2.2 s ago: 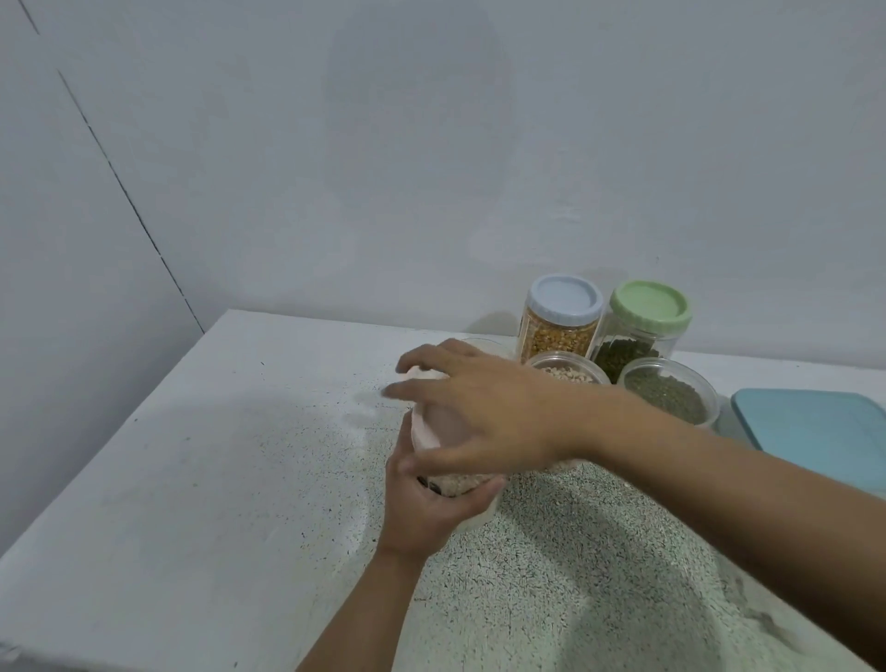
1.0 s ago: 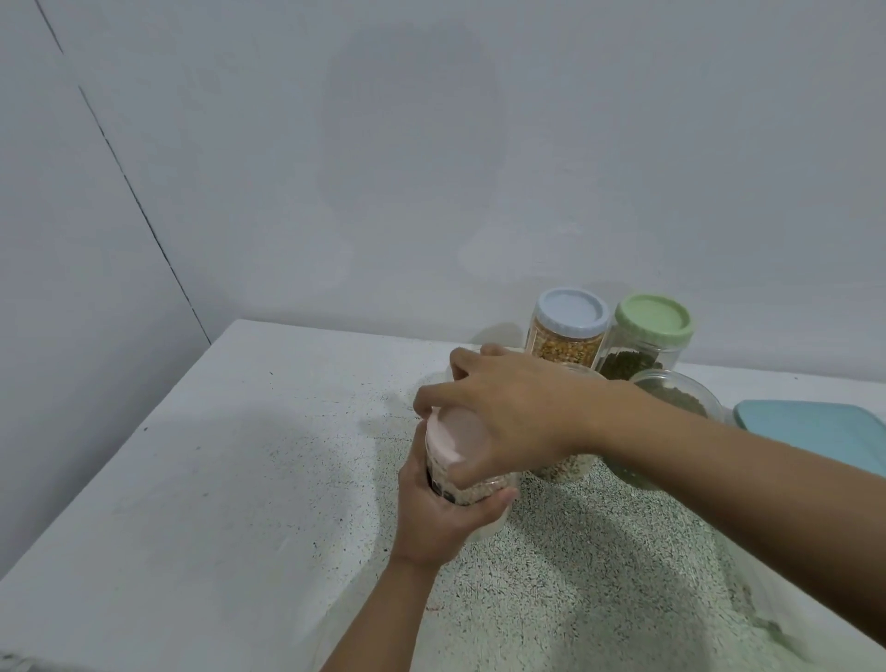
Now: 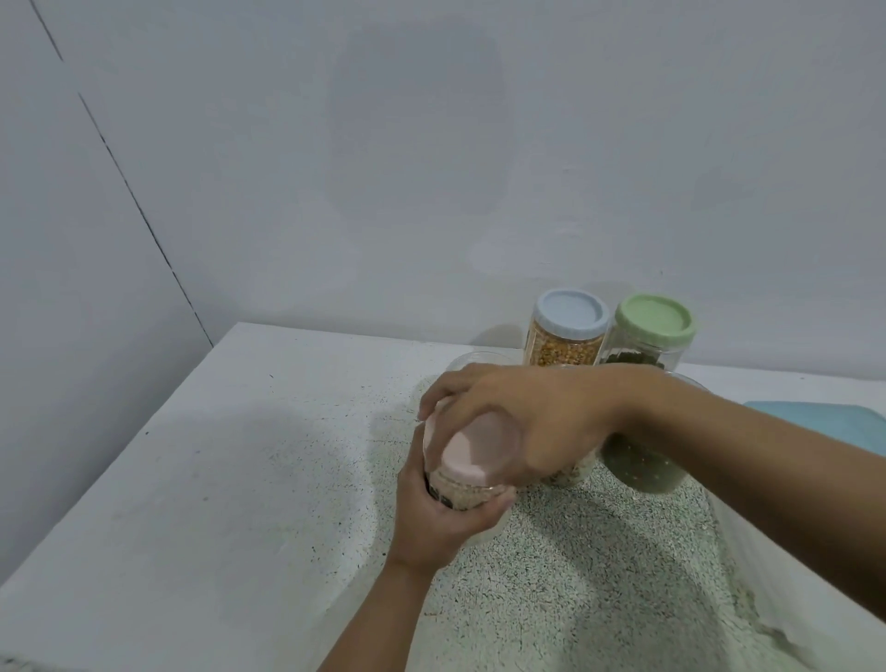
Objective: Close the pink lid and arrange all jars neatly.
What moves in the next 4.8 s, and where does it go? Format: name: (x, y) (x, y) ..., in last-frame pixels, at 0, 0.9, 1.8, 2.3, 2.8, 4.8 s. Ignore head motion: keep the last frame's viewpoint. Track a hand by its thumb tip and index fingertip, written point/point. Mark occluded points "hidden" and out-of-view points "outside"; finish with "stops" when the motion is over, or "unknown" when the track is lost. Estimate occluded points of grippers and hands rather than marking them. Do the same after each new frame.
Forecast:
pink jar lid: (472, 442) (472, 435) (473, 444) (473, 445) (458, 442) (508, 172)
clear jar of pale grains: (467, 492) (465, 489) (474, 491) (473, 492) (470, 494) (500, 259)
left hand: (506, 486)/(459, 407) (508, 488)/(454, 417) (504, 483)/(456, 420) (503, 485)/(452, 418) (507, 484)/(458, 415) (473, 156)/(478, 212)
right hand: (490, 487)/(422, 455) (487, 485)/(417, 440) (428, 433)/(465, 383) (432, 419)/(503, 396) (428, 473)/(411, 414) (489, 179)/(502, 165)

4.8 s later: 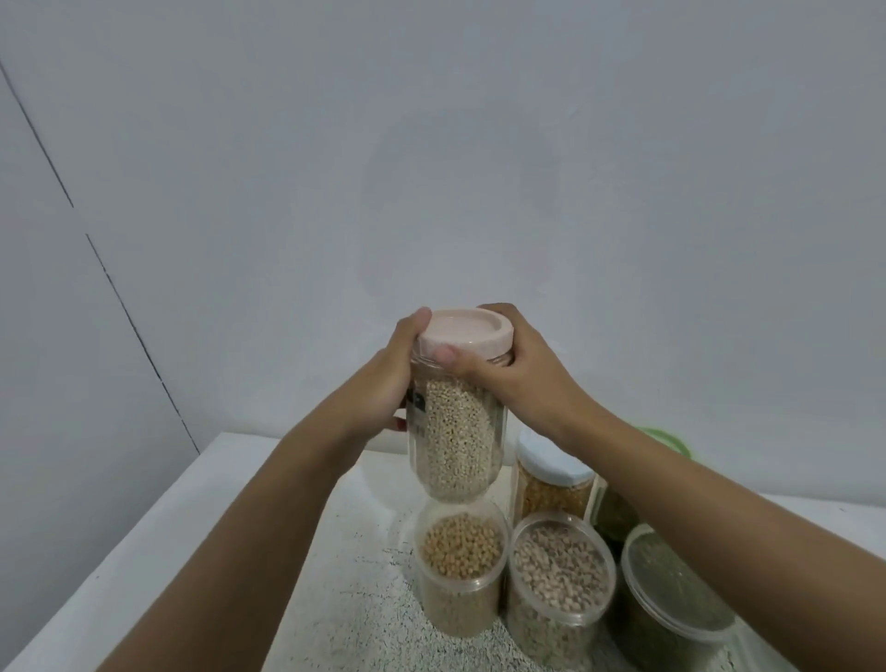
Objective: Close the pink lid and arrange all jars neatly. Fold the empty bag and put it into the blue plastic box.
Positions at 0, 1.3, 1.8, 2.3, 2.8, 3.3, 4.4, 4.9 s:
pink jar lid: (462, 331) (477, 432) stops
clear jar of pale grains: (457, 423) (475, 475) stops
left hand: (426, 314)/(446, 351) (452, 413)/(455, 403) (499, 510)/(505, 514) (708, 611)/(729, 624) (865, 664)/outside outside/(869, 602) outside outside
right hand: (434, 351)/(461, 316) (492, 394)/(503, 392) (677, 487)/(672, 499) (814, 591)/(826, 612) outside outside outside outside

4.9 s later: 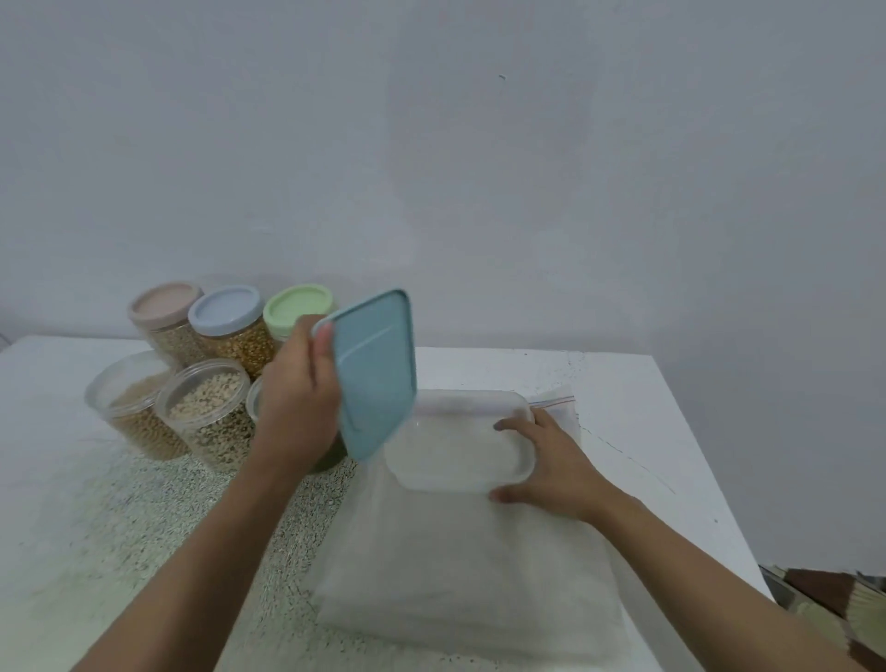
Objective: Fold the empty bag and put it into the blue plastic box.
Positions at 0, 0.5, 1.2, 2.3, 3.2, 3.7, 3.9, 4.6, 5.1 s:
blue box lid: (371, 371) (273, 491) (205, 546) (217, 538) stops
translucent plastic box: (457, 441) (455, 432) (304, 498) (206, 527) stops
stack of clear zip bags: (464, 540) (464, 540) (464, 540) (464, 540) (467, 497) (468, 495) (478, 488) (463, 480) (456, 480)
left hand: (326, 322)/(345, 339) (170, 489)/(208, 472) (162, 566)/(170, 530) (152, 495)/(154, 495) (398, 517)/(384, 464) (391, 510)/(376, 455) (439, 595)/(443, 512) (408, 575)/(421, 558) (417, 547)/(422, 492)
right hand: (489, 498)/(491, 423) (526, 458)/(508, 400) (382, 512)/(372, 458) (293, 487)/(274, 486) (530, 506)/(540, 464) (549, 503)/(553, 467) (562, 503)/(568, 463) (480, 613)/(470, 555) (495, 523)/(505, 517)

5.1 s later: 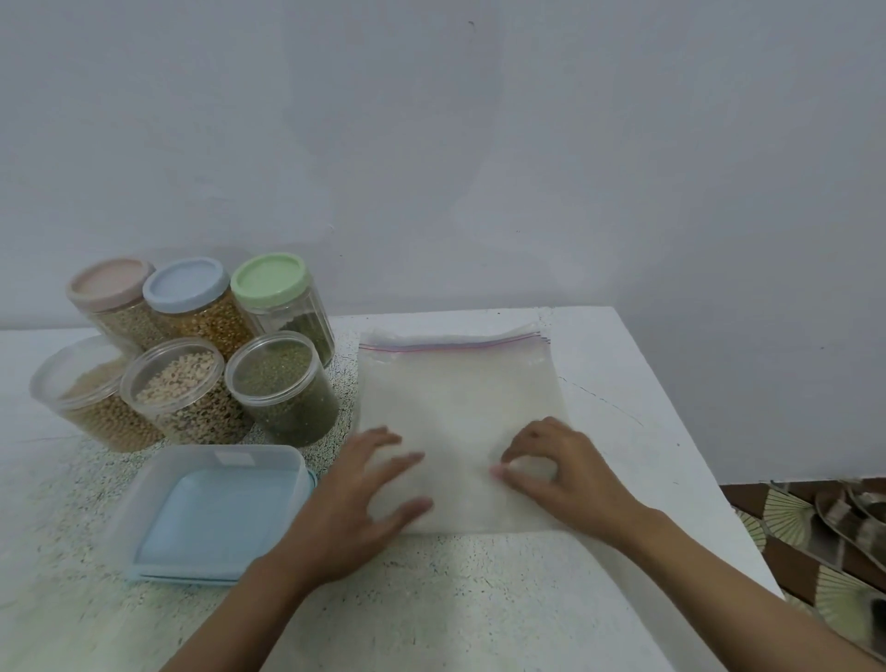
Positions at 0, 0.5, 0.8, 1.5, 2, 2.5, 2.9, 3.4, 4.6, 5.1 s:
left hand: (427, 497)/(422, 449) (399, 418)/(392, 385) (417, 385)/(406, 351) (451, 400)/(443, 389) (463, 449)/(445, 391) (436, 431)/(426, 389) (414, 421)/(421, 403) (431, 354)/(440, 340) (461, 346)/(448, 335) (461, 335)/(452, 332)
right hand: (496, 467)/(502, 462) (534, 415)/(545, 378) (524, 389)/(523, 356) (477, 379)/(479, 359) (456, 399)/(460, 377) (500, 437)/(517, 387) (506, 413)/(511, 396) (536, 383)/(531, 392) (537, 389)/(533, 385) (536, 385)/(533, 377)

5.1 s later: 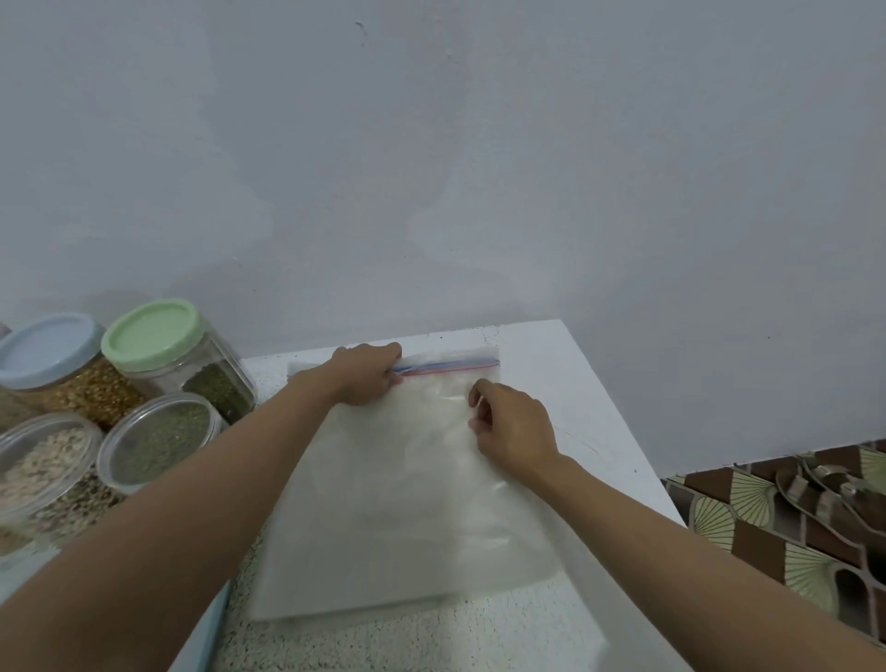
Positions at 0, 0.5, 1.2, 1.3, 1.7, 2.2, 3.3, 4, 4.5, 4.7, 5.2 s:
stack of clear zip bags: (404, 478) (406, 473) (410, 508) (405, 513) (407, 518) (407, 527) (407, 503) (395, 502) (399, 502) (401, 504) (412, 501)
left hand: (396, 370)/(386, 368) (389, 353)/(391, 358) (378, 442)/(384, 446) (379, 462)/(386, 462) (374, 542)/(382, 534) (412, 609)/(416, 563) (384, 581)/(401, 539) (367, 519)/(377, 465) (378, 515)/(366, 447) (377, 513)/(356, 447) (388, 498)/(375, 438)
right hand: (480, 419)/(476, 411) (493, 444)/(518, 417) (527, 445)/(520, 430) (536, 454)/(523, 437) (541, 443)/(523, 442) (498, 454)/(510, 454) (494, 470)/(501, 444) (405, 507)/(413, 468) (415, 515)/(441, 430) (420, 520)/(464, 421) (433, 521)/(483, 421)

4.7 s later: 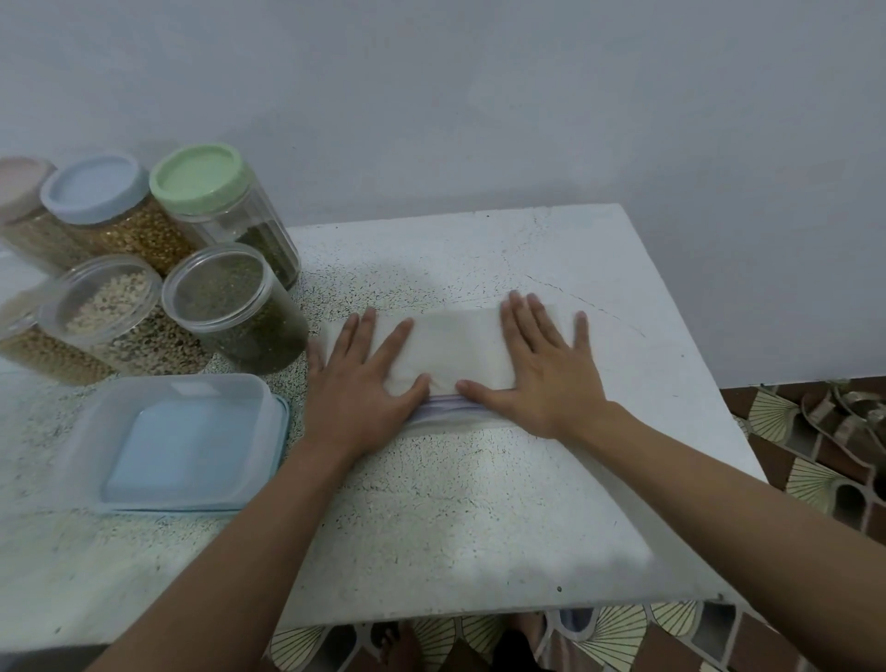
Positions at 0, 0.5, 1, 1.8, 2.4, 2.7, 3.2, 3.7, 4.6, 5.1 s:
stack of clear zip bags: (446, 367) (456, 366) (457, 367) (428, 344) (415, 236) (420, 128) (447, 325) (444, 311) (437, 288) (439, 280)
left hand: (423, 373)/(403, 313) (433, 362)/(420, 308) (456, 339)/(466, 312) (440, 284)/(439, 284) (384, 204)/(374, 170) (347, 157)/(347, 116) (395, 376)/(417, 354) (405, 380)/(417, 348) (403, 332)/(386, 293) (432, 328)/(441, 297)
right hand: (466, 380)/(512, 296) (477, 382)/(531, 297) (475, 384)/(539, 294) (513, 266)/(573, 250) (450, 209)/(461, 207) (454, 160)/(452, 144) (483, 341)/(471, 327) (518, 360)/(484, 345) (473, 312)/(503, 323) (473, 302)/(500, 312)

